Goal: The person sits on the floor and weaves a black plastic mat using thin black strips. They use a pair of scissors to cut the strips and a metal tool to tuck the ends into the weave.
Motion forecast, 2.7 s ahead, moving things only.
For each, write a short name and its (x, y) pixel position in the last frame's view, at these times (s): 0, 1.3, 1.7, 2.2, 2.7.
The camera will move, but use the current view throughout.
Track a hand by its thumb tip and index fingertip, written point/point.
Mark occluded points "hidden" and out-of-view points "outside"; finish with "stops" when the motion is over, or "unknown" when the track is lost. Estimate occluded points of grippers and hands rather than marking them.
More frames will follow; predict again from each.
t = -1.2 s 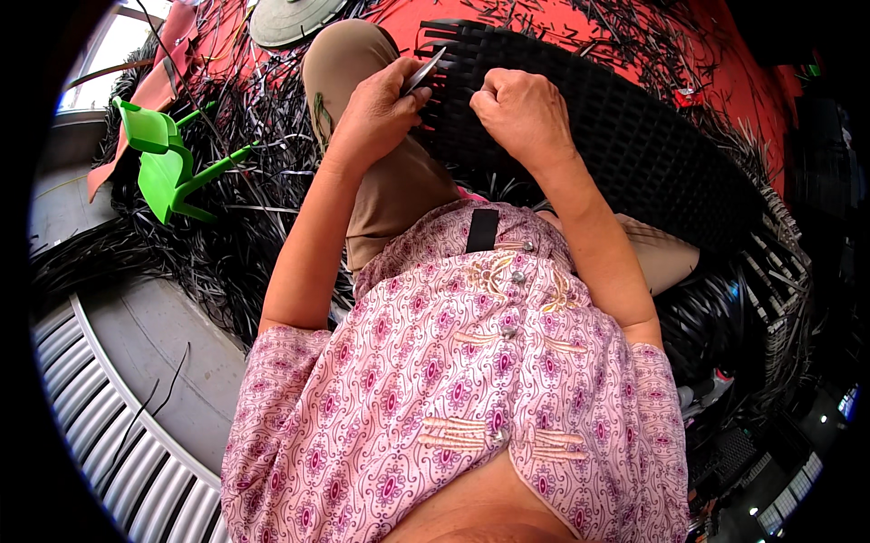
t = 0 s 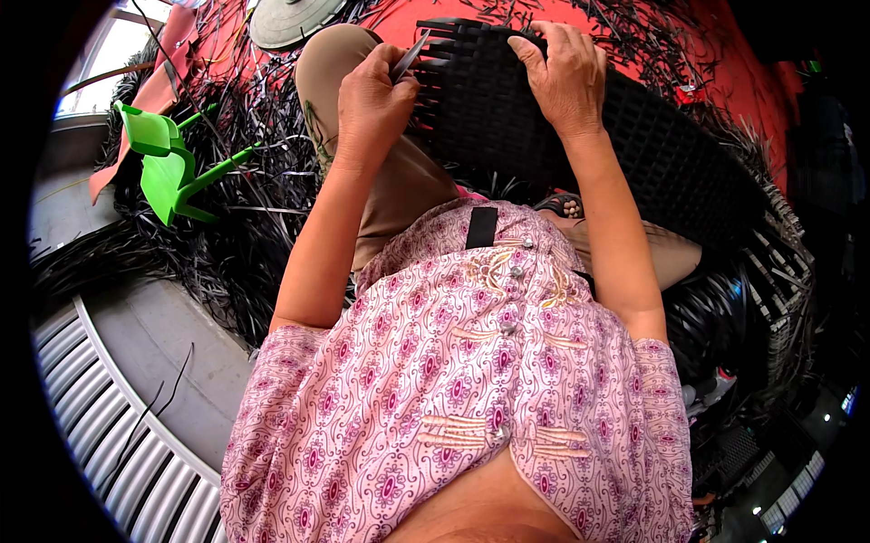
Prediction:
black woven plastic mat: (598, 136) (582, 135) (571, 117) (611, 114) (634, 97)
pointed metal tool: (408, 60) (287, 42) (394, 69) hidden hidden
thin black plastic strip: hidden (347, 64) (293, 85) (319, 86) hidden
left hand: (407, 77)/(404, 66) (301, 44)/(304, 38) (390, 77)/(379, 79) (408, 66)/(408, 66) (409, 63)/(421, 57)
right hand: (510, 38)/(541, 33) (512, 39)/(546, 42) (517, 55)/(544, 24) (473, 122)/(463, 87) (468, 85)/(469, 53)

